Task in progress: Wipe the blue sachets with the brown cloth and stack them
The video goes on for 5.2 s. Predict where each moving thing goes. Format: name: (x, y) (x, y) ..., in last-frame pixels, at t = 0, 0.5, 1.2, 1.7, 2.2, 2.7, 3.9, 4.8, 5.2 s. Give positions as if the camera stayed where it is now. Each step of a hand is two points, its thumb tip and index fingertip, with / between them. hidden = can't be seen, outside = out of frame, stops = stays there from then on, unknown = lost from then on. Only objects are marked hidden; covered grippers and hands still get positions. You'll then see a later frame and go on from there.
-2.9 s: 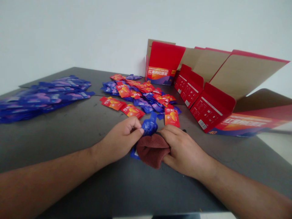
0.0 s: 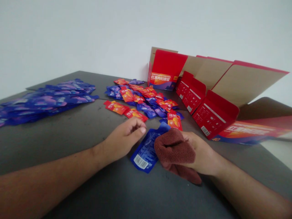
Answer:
brown cloth: (175, 152) (172, 150) (163, 146) (161, 151) (156, 165) (155, 180) (158, 157) (183, 148) (179, 143)
blue sachet: (147, 151) (147, 154) (150, 155) (147, 159) (152, 142) (150, 148) (147, 159) (142, 154) (152, 152)
left hand: (145, 128)/(144, 132) (148, 138)/(142, 143) (146, 140)/(144, 143) (149, 140)/(144, 144) (150, 139)/(145, 144) (150, 140)/(146, 143) (152, 140)/(146, 144) (155, 136)/(152, 149) (154, 138)/(152, 145)
right hand: (162, 156)/(161, 154) (160, 152)/(155, 147) (170, 149)/(167, 145) (167, 151)/(165, 148) (162, 160)/(159, 156) (160, 167)/(154, 161) (164, 155)/(163, 152) (180, 155)/(169, 142) (172, 143)/(168, 138)

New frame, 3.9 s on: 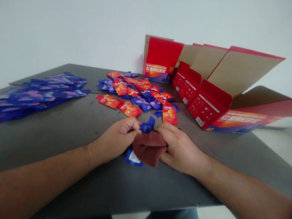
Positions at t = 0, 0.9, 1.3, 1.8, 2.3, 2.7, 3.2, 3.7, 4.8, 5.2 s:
brown cloth: (150, 148) (173, 137) (169, 132) (169, 124) (153, 141) (152, 142) (145, 164) (147, 157) (166, 132) (161, 138)
blue sachet: (137, 150) (130, 145) (142, 142) (144, 146) (142, 149) (140, 152) (144, 136) (147, 133) (126, 128) (55, 133)
left hand: (143, 131)/(137, 136) (145, 127)/(143, 140) (145, 128)/(143, 136) (143, 133)/(139, 138) unknown
right hand: (156, 146)/(155, 143) (168, 143)/(160, 132) (162, 133)/(159, 128) (164, 130)/(163, 123) (158, 145)/(158, 141) (158, 145)/(156, 141) (155, 152)/(151, 148) (157, 150)/(154, 146) (163, 131)/(160, 123) (158, 138)/(156, 131)

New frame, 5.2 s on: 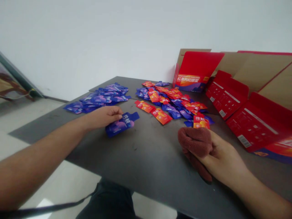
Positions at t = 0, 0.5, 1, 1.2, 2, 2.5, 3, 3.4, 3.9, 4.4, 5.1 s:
brown cloth: (195, 145) (193, 149) (192, 149) (193, 149) (192, 150) (192, 151) (192, 150) (192, 150) (210, 133) (225, 124) (224, 126)
blue sachet: (121, 125) (88, 126) (76, 123) (68, 120) (66, 119) (68, 116) (70, 112) stops
blue sachet: (172, 111) (172, 111) (172, 111) (172, 111) (172, 111) (172, 111) (172, 111) (172, 111) (172, 111) (175, 114) (180, 117)
left hand: (124, 119)/(122, 120) (87, 117)/(91, 115) (67, 126)/(74, 123) (56, 122)/(64, 117) (68, 122)/(66, 115) (59, 120)/(62, 114) (64, 115)/(62, 105) (55, 111)/(55, 105) (119, 111)/(122, 107) (179, 119)/(177, 112) (186, 120)/(181, 109)
right hand: (192, 145)/(190, 138) (189, 145)/(187, 141) (185, 146)/(185, 140) (186, 146)/(186, 140) (186, 148)/(186, 142) (185, 148)/(186, 144) (184, 147)/(186, 143) (187, 149)/(187, 143) (202, 132)/(204, 128) (219, 121)/(219, 115) (220, 124)/(220, 113)

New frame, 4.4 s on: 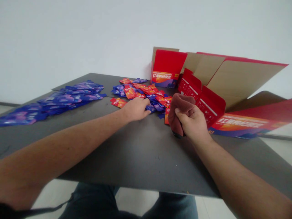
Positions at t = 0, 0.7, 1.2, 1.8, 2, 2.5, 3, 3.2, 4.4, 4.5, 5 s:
brown cloth: (180, 111) (178, 113) (176, 115) (170, 120) (165, 121) (151, 117) (154, 122) (151, 125) (150, 128) (148, 133) (153, 122)
blue sachet: (150, 108) (154, 110) (144, 130) (143, 134) (148, 130) (148, 133) (147, 135) (147, 137) (143, 141) (141, 144) (144, 139)
left hand: (149, 111)/(148, 106) (155, 111)/(151, 102) (145, 140)/(139, 124) (145, 126)/(141, 129) (147, 122)/(144, 125) (144, 120)/(143, 122) (144, 121)/(139, 123) (144, 122)/(140, 123) (147, 126)/(144, 127) (147, 127)/(143, 127) (146, 124)/(144, 127)
right hand: (175, 109)/(177, 105) (175, 111)/(176, 102) (171, 114)/(172, 108) (166, 119)/(166, 112) (163, 124)/(162, 115) (158, 121)/(156, 117) (158, 123)/(157, 120) (156, 128)/(154, 125) (157, 130)/(156, 126) (156, 131)/(154, 127) (159, 128)/(158, 124)

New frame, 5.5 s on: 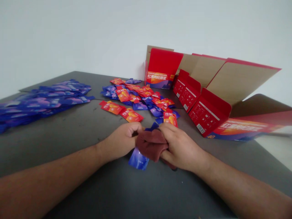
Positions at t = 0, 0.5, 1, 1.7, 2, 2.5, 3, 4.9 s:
brown cloth: (151, 144) (154, 135) (154, 138) (153, 139) (155, 134) (152, 144) (149, 147) (152, 141)
left hand: (146, 138)/(143, 139) (146, 136)/(144, 139) (147, 138)/(144, 140) (147, 137)/(144, 139) (147, 137)/(145, 139) (147, 138)/(144, 140) (146, 134)/(143, 137) (146, 131)/(141, 135)
right hand: (160, 144)/(160, 140) (162, 140)/(160, 136) (161, 142)/(160, 138) (160, 143)/(160, 139) (162, 140)/(161, 137) (160, 144)/(160, 140) (157, 150)/(153, 144) (160, 143)/(155, 137)

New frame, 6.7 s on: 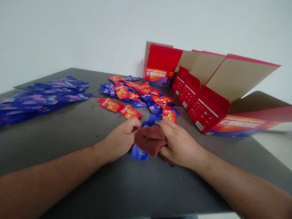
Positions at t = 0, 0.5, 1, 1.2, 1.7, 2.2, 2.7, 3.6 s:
brown cloth: (150, 140) (150, 141) (156, 129) (146, 152) (152, 137) (152, 134) (148, 145) (155, 131)
blue sachet: (140, 150) (139, 151) (143, 144) (147, 130) (141, 149) (142, 147) (137, 151) (143, 145)
right hand: (159, 141)/(156, 135) (159, 142)/(156, 136) (161, 135)/(160, 130) (158, 149)/(152, 142) (161, 141)/(158, 135) (161, 139)/(159, 135) (158, 145)/(156, 139) (162, 137)/(160, 133)

